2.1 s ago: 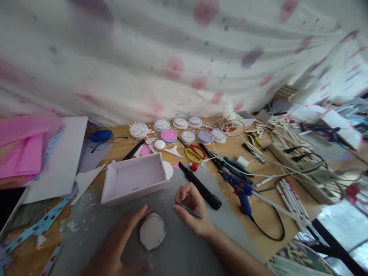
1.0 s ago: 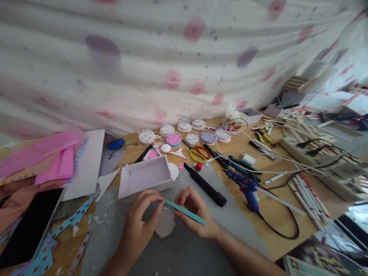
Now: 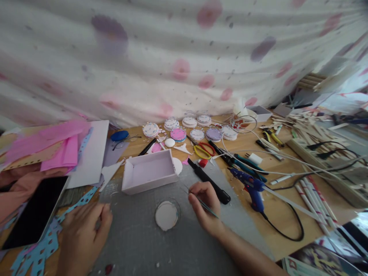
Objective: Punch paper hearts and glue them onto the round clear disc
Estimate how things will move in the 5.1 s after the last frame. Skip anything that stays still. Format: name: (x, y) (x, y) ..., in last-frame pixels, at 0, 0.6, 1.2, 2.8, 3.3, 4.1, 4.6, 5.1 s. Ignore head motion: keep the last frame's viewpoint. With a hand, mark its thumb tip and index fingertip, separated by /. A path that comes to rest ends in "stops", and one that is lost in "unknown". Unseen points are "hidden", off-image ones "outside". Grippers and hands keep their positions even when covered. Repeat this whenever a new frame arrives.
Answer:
round white and clear disc: (167, 215) (165, 212) (158, 212) hidden hidden (163, 217) stops
teal tweezers: (204, 205) (199, 190) (197, 207) (199, 215) (198, 214) (200, 194) (199, 190) (196, 189)
left hand: (109, 209)/(107, 222) (166, 220)/(168, 199) (163, 225)/(158, 201) unknown
right hand: (192, 194)/(193, 196) (193, 180)/(193, 185) (186, 207)/(191, 204) (186, 222)/(190, 211) (185, 219)/(188, 211) (191, 191)/(196, 191) (188, 185)/(193, 186) (192, 186)/(192, 187)

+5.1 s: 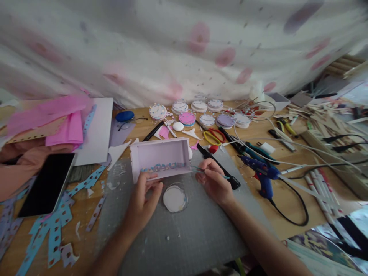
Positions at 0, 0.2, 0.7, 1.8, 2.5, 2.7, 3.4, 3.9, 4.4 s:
teal tweezers: (209, 172) (214, 169) (181, 173) (203, 166) (192, 176) (185, 179) (190, 179) (191, 178) (191, 176)
left hand: (161, 183)/(157, 179) (161, 184)/(157, 179) (160, 186)/(157, 179) (159, 183)/(152, 163) (163, 190)/(168, 204) (159, 185)/(165, 196) (161, 185)/(166, 184) stops
right hand: (205, 169)/(205, 170) (205, 167)/(207, 163) (174, 171)/(175, 174) (193, 165)/(194, 166) (182, 175)/(183, 177) (175, 179)/(177, 180) (179, 181)/(180, 183) (182, 180)/(183, 181) (185, 176)/(186, 178)

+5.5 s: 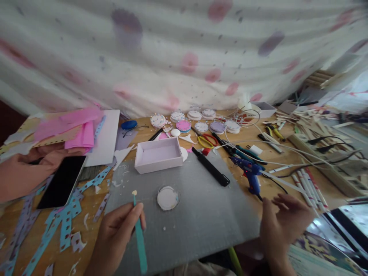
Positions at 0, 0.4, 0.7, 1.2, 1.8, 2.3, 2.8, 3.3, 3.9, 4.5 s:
teal tweezers: (139, 234) (141, 234) (154, 212) (161, 201) (160, 202) (159, 203) (160, 203) (160, 204) (160, 205) (157, 203)
blue hot glue gun: (248, 167) (250, 164) (251, 162) (196, 171) (196, 172) (195, 173) (195, 173) (195, 173) (194, 173) (204, 172)
tiny yellow paper heart: (135, 192) (142, 192) (157, 178) (167, 177) (167, 178) (166, 178) (166, 179) (167, 180) (166, 180) (163, 177)
left hand: (140, 204)/(138, 229) (144, 203)/(142, 231) (159, 187)/(155, 210) (169, 183)/(162, 201) (169, 183)/(161, 202) (167, 184)/(159, 202) (167, 186)/(159, 202) (167, 186)/(160, 202) (167, 186)/(159, 204) (164, 181)/(158, 203)

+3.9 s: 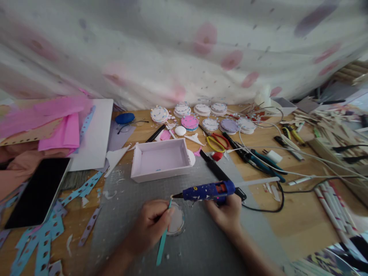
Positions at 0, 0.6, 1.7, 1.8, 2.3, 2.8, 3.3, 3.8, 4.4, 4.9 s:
round white and clear disc: (175, 219) (175, 219) (175, 219) (175, 219) (175, 219) (174, 206) stops
teal tweezers: (164, 234) (161, 237) (193, 264) (202, 264) (222, 211) (214, 199) (206, 202) (205, 202) (207, 204) (207, 205)
blue hot glue gun: (209, 191) (221, 191) (272, 180) stops
tiny yellow paper heart: (172, 197) (168, 195) (180, 205) (189, 206) (201, 186) (190, 191) (183, 196) stops
left hand: (173, 207)/(163, 231) (170, 205)/(162, 232) (189, 216)/(176, 249) (197, 219)/(183, 250) (180, 213)/(175, 210) (169, 215)/(177, 193) (169, 217)/(174, 189) stops
right hand: (210, 194)/(214, 203) (216, 191)/(221, 191) (235, 259)/(249, 272) (210, 264)/outside (211, 204)/(219, 213) (208, 193)/(216, 197) (199, 195)/(208, 200) (198, 198)/(207, 200) (197, 204)/(206, 201) (197, 206)/(206, 202)

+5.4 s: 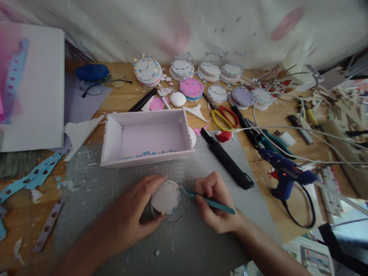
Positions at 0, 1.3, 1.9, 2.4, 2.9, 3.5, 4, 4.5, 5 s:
round white and clear disc: (166, 198) (166, 206) stops
teal tweezers: (210, 202) (245, 185) (195, 176) (162, 168) (238, 169) (211, 192) (204, 193) (197, 192) (198, 189)
pale lilac open box: (148, 137) (149, 148) (152, 149) (152, 149) (148, 140) (144, 134) stops
tiny blue paper heart: hidden hidden hidden hidden hidden (161, 181) (160, 185) (160, 189) (159, 189)
left hand: (159, 208)/(167, 179) (148, 195)/(145, 181) (151, 195)/(145, 182) (150, 196)/(145, 181) (147, 188)/(138, 159) (155, 192)/(159, 186) (151, 189)/(158, 188) (151, 193)/(159, 193) (151, 192)/(160, 191)
right hand: (196, 199)/(213, 200) (240, 181)/(243, 181) (185, 176)/(184, 179) (167, 162)/(165, 170) (224, 166)/(229, 169) (195, 189)/(197, 193) (192, 194)/(196, 196) (188, 193)/(193, 194) (190, 189)/(194, 190)

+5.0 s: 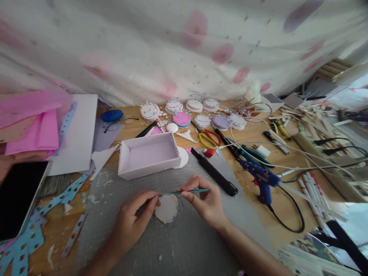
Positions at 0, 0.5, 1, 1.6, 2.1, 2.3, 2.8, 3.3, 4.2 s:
teal tweezers: (187, 192) (233, 185) (184, 229) (131, 250) (144, 219) (148, 220) (152, 223) stops
blue hot glue gun: (260, 173) (260, 173) (260, 173) (260, 173) (278, 175) (224, 176) (199, 183) stops
tiny blue paper heart: (160, 194) (205, 171) (174, 210) (129, 199) (150, 180) (155, 184) (160, 188) (162, 190) (162, 191)
left hand: (155, 198)/(161, 197) (158, 202)/(164, 201) (177, 232)/(183, 244) (131, 217)/(130, 239) (148, 195)/(147, 214) (154, 197)/(151, 217) (158, 202)/(155, 223) stops
right hand: (182, 191)/(185, 193) (224, 181)/(228, 186) (204, 247)/(195, 255) (264, 195)/(278, 192) (248, 181)/(265, 185) (215, 183)/(225, 187) (200, 190)/(203, 192) (200, 191)/(201, 192) (200, 191)/(200, 192)

